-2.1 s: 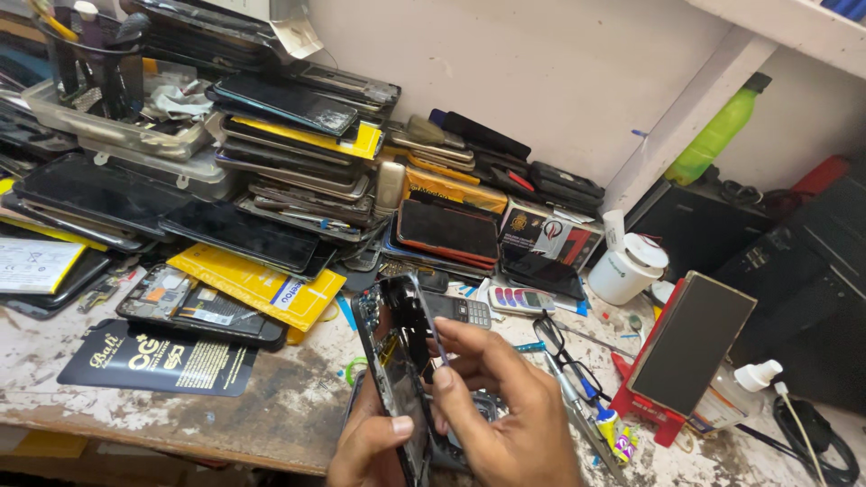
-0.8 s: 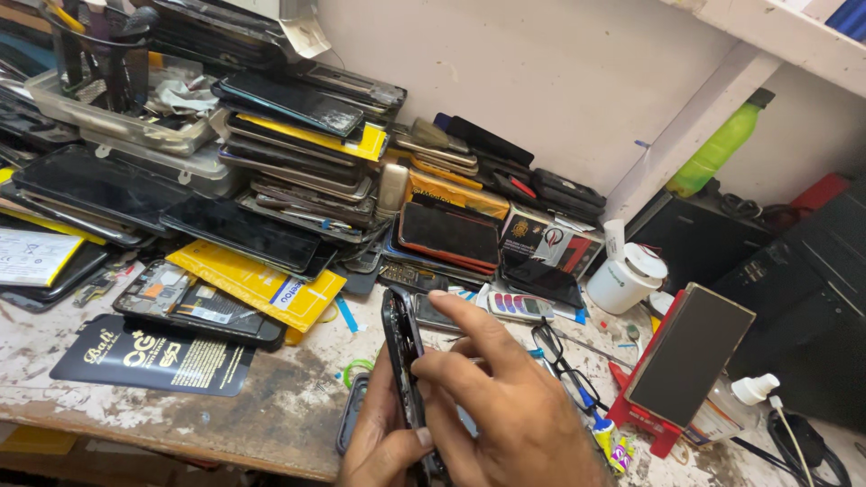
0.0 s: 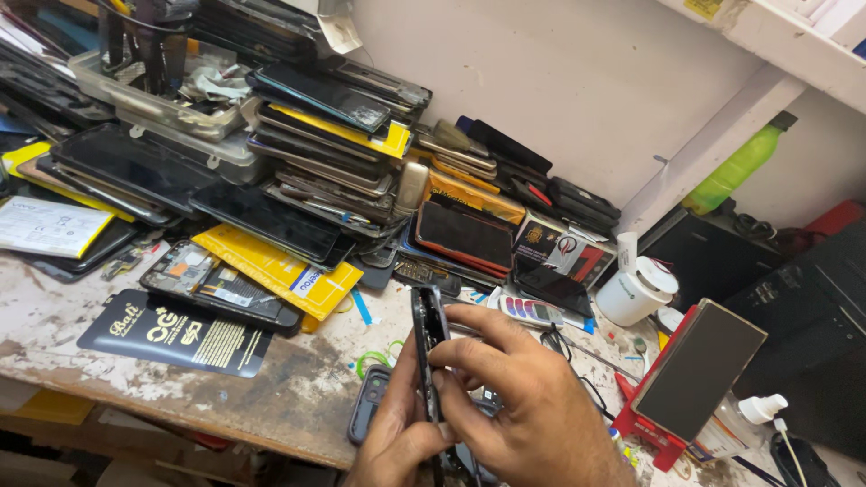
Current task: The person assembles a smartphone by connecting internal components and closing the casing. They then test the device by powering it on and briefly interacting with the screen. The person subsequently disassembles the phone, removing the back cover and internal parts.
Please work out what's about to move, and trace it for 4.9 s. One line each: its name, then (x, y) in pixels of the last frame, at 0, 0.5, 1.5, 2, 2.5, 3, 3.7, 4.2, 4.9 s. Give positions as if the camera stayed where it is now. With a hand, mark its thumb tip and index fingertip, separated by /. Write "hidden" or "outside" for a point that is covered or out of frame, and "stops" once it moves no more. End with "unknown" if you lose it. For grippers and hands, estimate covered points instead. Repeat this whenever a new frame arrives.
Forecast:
opened smartphone body with yellow-edged battery: (425, 383) (448, 402) (407, 368) (331, 299) (434, 387) (424, 384) (385, 342) stops
black phone mid-frame with purple rim: (438, 368) (468, 389) (509, 342) (582, 369) (605, 394) (585, 394) (520, 413) (491, 385) (398, 425)
left hand: (442, 437)/(435, 320) (459, 460)/(455, 340) (369, 353)/(414, 316) (315, 303)/(312, 289) (421, 375)/(418, 344) (411, 372)/(395, 339) (511, 355)/(504, 335) (470, 347)/(469, 310) (355, 402)/(353, 340)
right hand: (445, 391)/(438, 364) (469, 399)/(463, 377) (537, 312)/(536, 276) (612, 345)/(612, 312) (632, 368)/(629, 337) (610, 373)/(603, 342) (552, 381)/(536, 354) (558, 419)/(538, 407) (480, 416)/(476, 405)

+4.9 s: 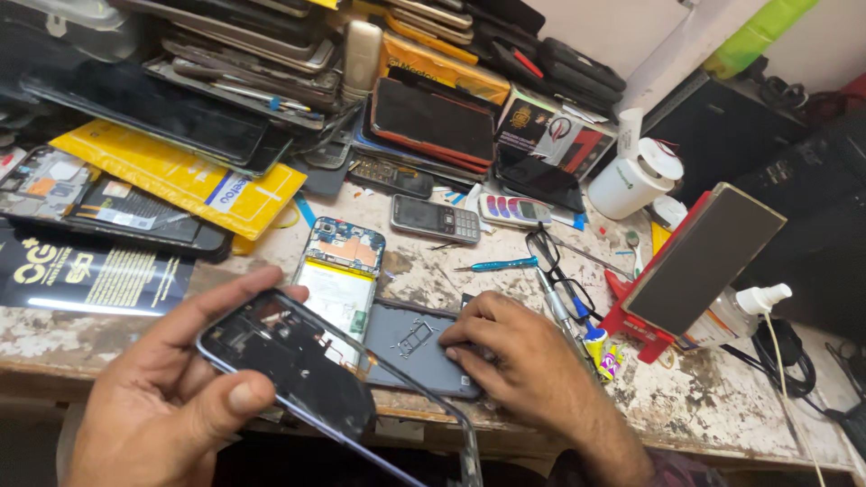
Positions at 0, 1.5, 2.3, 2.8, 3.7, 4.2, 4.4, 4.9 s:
black phone mid-frame with purple rim: (338, 395) (426, 325) (419, 322) (428, 312) (430, 326) (434, 340) (432, 336) (436, 331)
left hand: (263, 379)/(267, 282) (348, 359)/(331, 267) (349, 359)/(334, 309) (374, 354)/(357, 306) (374, 373)/(363, 328) (368, 386)/(360, 336) (370, 379)/(360, 326) (374, 372)/(359, 321)
right hand: (456, 358)/(452, 344) (511, 353)/(510, 347) (517, 349)/(512, 345) (469, 347)/(473, 343) (431, 375)/(430, 357) (429, 385)/(429, 379) (427, 375)/(436, 369) (439, 369)/(457, 356)

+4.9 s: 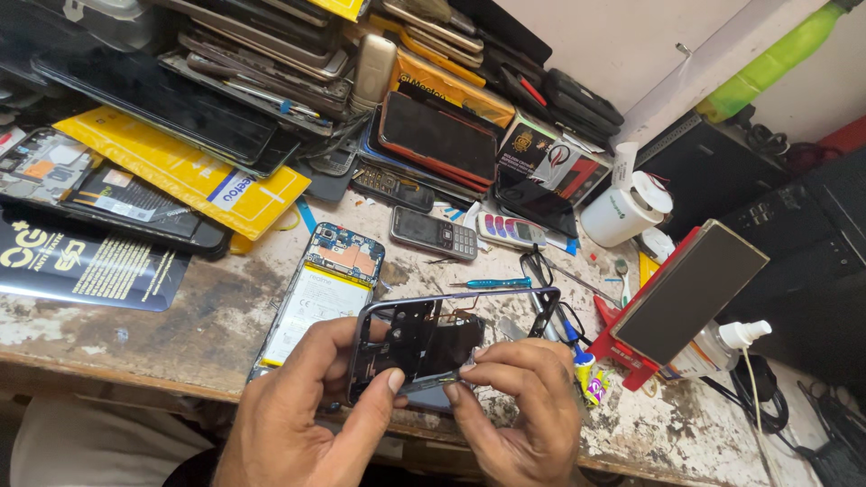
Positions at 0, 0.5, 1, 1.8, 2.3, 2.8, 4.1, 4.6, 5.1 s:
black phone mid-frame with purple rim: (451, 345) (450, 344) (452, 351) (354, 301) (374, 304) (408, 302) (451, 309) (466, 297) (459, 314)
left hand: (388, 383)/(375, 331) (391, 381)/(382, 329) (387, 391)/(374, 339) (287, 340)/(269, 287) (300, 343)/(281, 299) (347, 347)/(333, 302) (399, 354)/(377, 307) (424, 339)/(406, 286) (434, 350)/(457, 324)
right hand: (450, 383)/(472, 371) (444, 389)/(457, 375) (443, 396)/(461, 380) (453, 366)/(453, 351) (408, 356)/(419, 344) (412, 342)/(433, 322) (464, 355)/(520, 332) (481, 347)/(504, 314) (482, 360)/(496, 334)

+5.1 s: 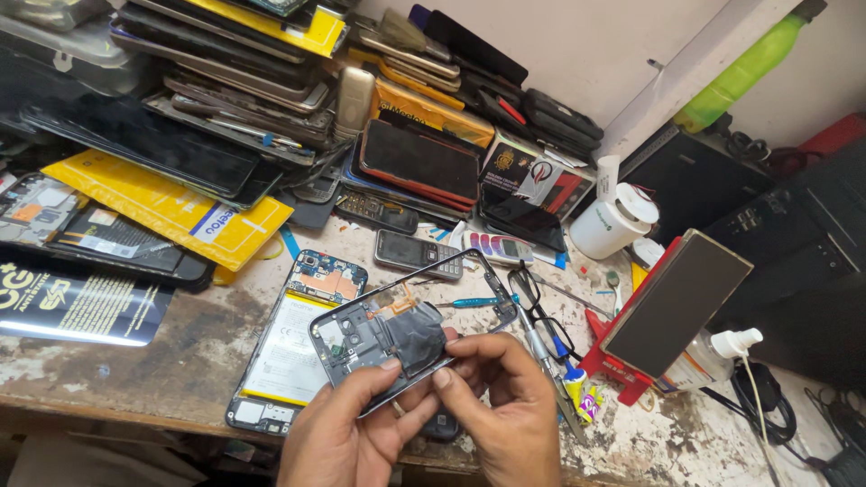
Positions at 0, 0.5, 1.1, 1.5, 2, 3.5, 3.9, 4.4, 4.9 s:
black phone mid-frame with purple rim: (414, 331) (394, 348) (377, 347) (389, 363) (418, 382) (425, 390) (419, 392) (415, 365) (419, 357)
left hand: (384, 370)/(412, 342) (367, 378)/(393, 355) (368, 392)/(390, 352) (370, 406)/(398, 372) (387, 441)/(414, 382) (382, 445)/(422, 379) (374, 448)/(414, 374) (379, 411)/(413, 368) (392, 412)/(418, 360)
right hand: (440, 379)/(454, 351) (425, 384)/(434, 360) (414, 392)/(410, 370) (420, 421)/(410, 397) (443, 448)/(429, 424) (427, 446)/(438, 423) (412, 450)/(410, 434) (425, 427)/(443, 400) (440, 412)/(520, 317)

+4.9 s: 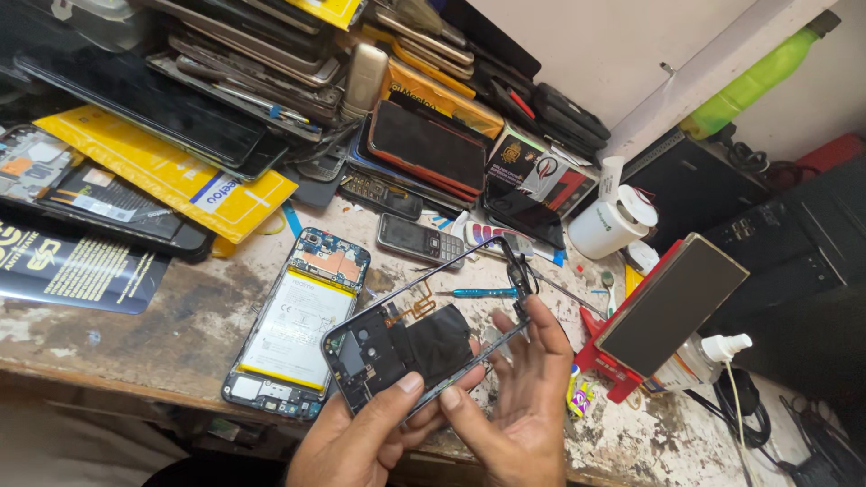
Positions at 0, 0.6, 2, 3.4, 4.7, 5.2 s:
black phone mid-frame with purple rim: (430, 335) (419, 342) (415, 352) (426, 359) (434, 369) (427, 367)
left hand: (403, 388)/(427, 339) (397, 391)/(423, 344) (396, 401)/(422, 362) (405, 416)/(422, 367) (402, 431)/(443, 383) (390, 413)/(439, 380)
right hand: (450, 390)/(534, 302) (437, 397)/(516, 305) (417, 428)/(418, 405) (494, 398)/(499, 384) (436, 424)/(435, 414) (427, 429)/(424, 414)

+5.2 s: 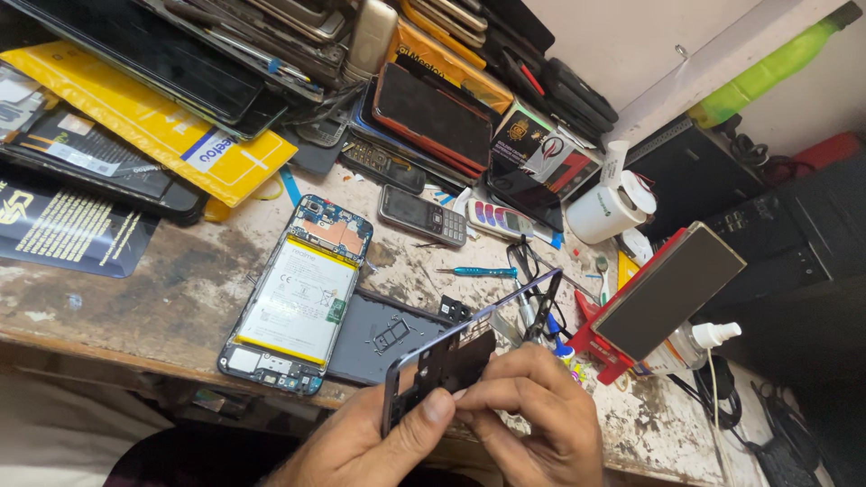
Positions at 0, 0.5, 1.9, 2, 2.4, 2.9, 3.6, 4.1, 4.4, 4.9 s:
black phone mid-frame with purple rim: (471, 349) (457, 347) (461, 371) (466, 373) (481, 371) (425, 313) (284, 243) (303, 233) (309, 260) (340, 286)
left hand: (442, 396)/(481, 362) (429, 397)/(467, 369) (426, 428)/(453, 346) (431, 426)/(451, 345) (444, 430)/(457, 345) (397, 362)/(430, 323) (241, 266)/(281, 233) (227, 255)/(288, 234) (258, 272)/(298, 234) (281, 300)/(310, 253)
right hand: (466, 411)/(468, 396) (461, 414)/(458, 398) (462, 427)/(451, 423) (461, 424)/(452, 423) (462, 422)/(475, 414) (507, 391)/(527, 379) (429, 340)/(433, 328) (396, 314)/(405, 305) (431, 301)/(434, 294) (395, 348)/(342, 294)

